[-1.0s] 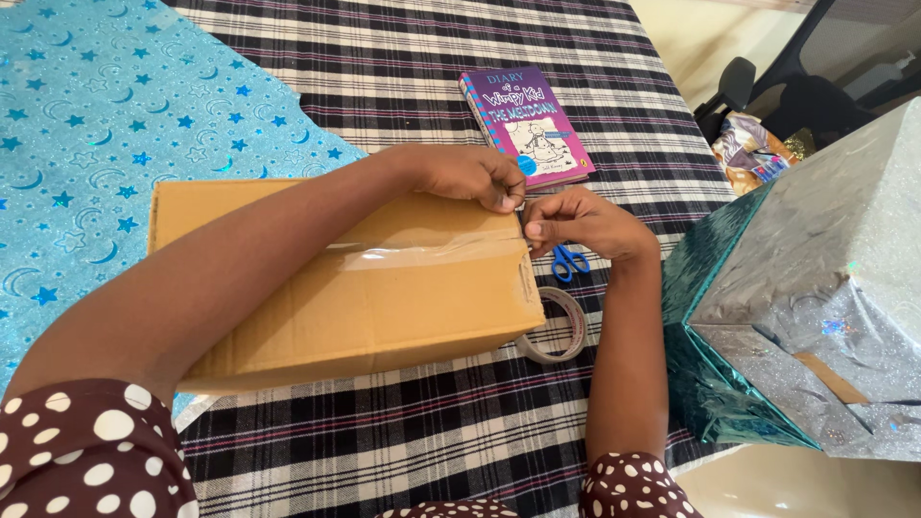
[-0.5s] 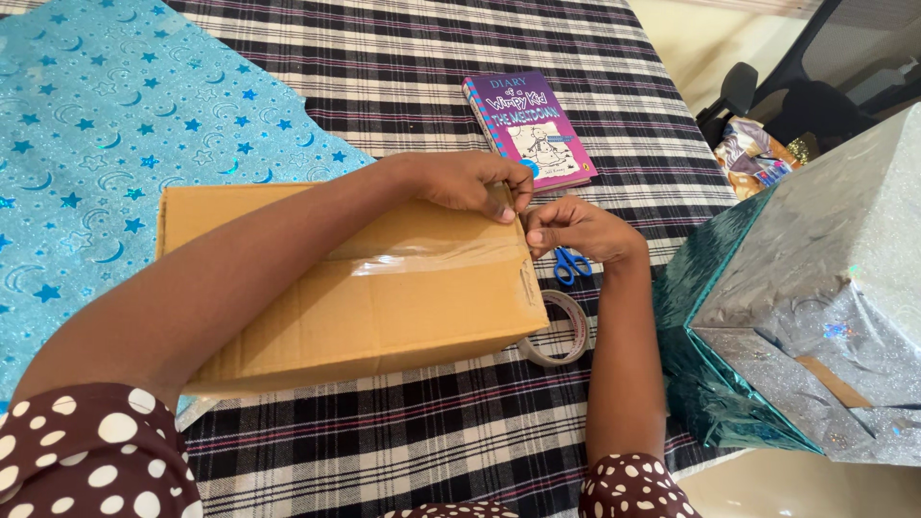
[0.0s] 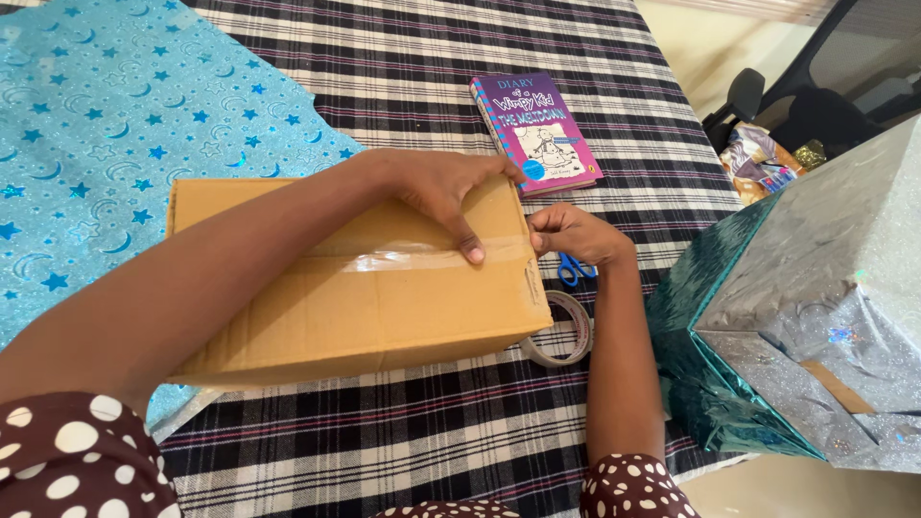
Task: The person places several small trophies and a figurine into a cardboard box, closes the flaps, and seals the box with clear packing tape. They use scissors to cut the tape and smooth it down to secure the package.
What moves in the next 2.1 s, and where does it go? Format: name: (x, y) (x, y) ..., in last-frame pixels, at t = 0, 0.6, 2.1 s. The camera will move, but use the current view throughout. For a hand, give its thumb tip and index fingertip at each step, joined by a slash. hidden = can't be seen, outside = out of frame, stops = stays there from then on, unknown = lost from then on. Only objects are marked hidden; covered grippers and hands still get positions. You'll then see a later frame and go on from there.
left hand: (472, 265)/(516, 178) (453, 247)/(514, 181) (316, 285)/(311, 267)
right hand: (531, 241)/(522, 249) (515, 252)/(500, 234) (502, 241)/(486, 240)

